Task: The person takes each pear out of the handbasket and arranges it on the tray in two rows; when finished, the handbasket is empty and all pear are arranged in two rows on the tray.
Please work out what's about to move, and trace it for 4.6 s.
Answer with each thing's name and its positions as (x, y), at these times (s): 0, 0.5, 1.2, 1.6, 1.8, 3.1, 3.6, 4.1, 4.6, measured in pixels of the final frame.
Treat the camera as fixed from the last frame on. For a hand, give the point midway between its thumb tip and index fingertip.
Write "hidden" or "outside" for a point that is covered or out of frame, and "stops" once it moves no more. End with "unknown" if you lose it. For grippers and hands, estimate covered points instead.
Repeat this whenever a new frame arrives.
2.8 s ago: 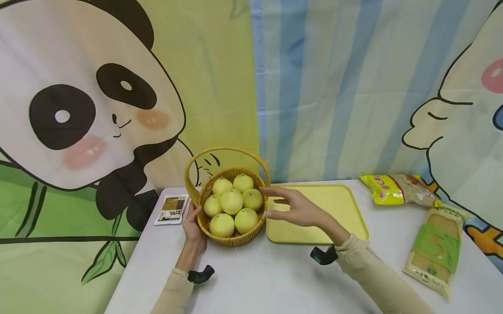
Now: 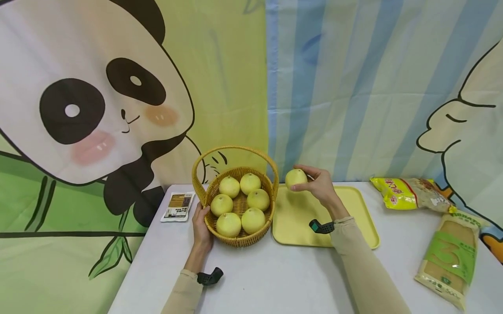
pale yellow pear: (296, 180) (288, 185) stops
right hand: (292, 178) (283, 183) (281, 182) (281, 184) (285, 180) (236, 207) (235, 211) (237, 217) (240, 227)

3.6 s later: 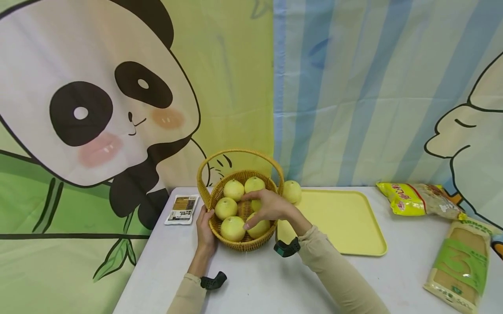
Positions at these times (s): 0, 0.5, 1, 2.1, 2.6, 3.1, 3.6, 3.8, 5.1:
pale yellow pear: (258, 225) (258, 226) (255, 227) (262, 212) (273, 208) (295, 200) (313, 187) (313, 187) (311, 192)
right hand: (240, 215) (242, 221) (245, 231) (253, 213) (267, 208) (291, 196) (310, 181) (310, 181) (306, 186)

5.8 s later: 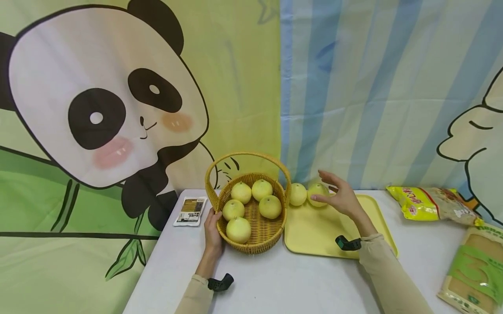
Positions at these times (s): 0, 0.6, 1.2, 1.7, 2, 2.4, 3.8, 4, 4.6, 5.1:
pale yellow pear: (238, 230) (238, 230) (238, 230) (238, 230) (238, 230) (238, 230) (240, 230) (244, 229) (258, 218) (267, 213)
right hand: (314, 184) (298, 189) (261, 196) (241, 201) (236, 207) (235, 211) (231, 231) (233, 230) (249, 217) (259, 210)

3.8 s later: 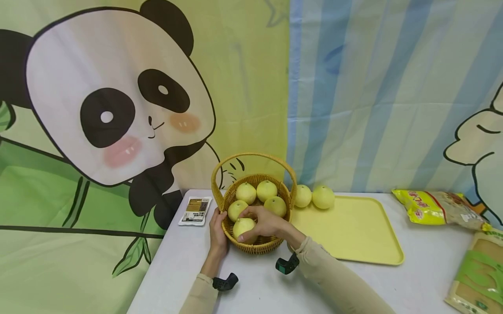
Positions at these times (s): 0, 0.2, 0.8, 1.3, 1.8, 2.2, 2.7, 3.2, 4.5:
pale yellow pear: (245, 230) (249, 230) (263, 219) (272, 214) (304, 196) (339, 186) (351, 193) (347, 200) (347, 198)
right hand: (236, 231) (238, 230) (254, 217) (265, 211) (301, 192) (336, 179) (351, 185) (347, 192) (336, 181)

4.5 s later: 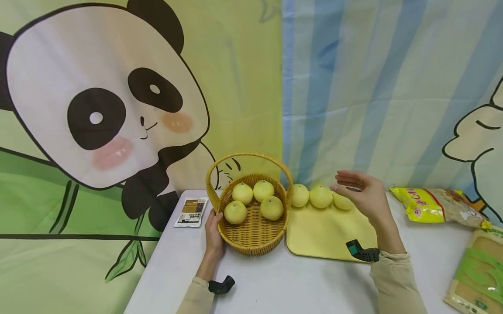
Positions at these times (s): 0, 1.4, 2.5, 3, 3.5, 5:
pale yellow pear: (263, 191) (261, 191) (258, 190) (250, 184) (243, 194) (296, 206)
right hand: (334, 180) (255, 189) (250, 187) (245, 180) (237, 188) (289, 201)

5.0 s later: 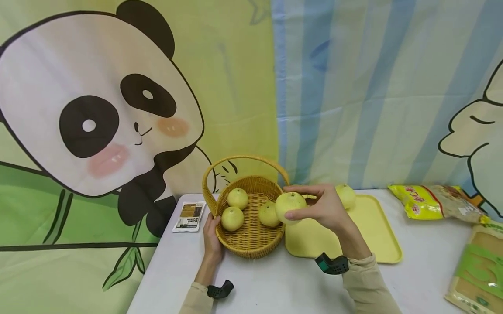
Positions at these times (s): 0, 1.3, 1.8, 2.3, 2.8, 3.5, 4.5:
pale yellow pear: (291, 208) (382, 196) (369, 197) stops
right hand: (285, 203) (383, 186) (370, 186) (370, 185) (374, 182) (325, 180) (257, 209)

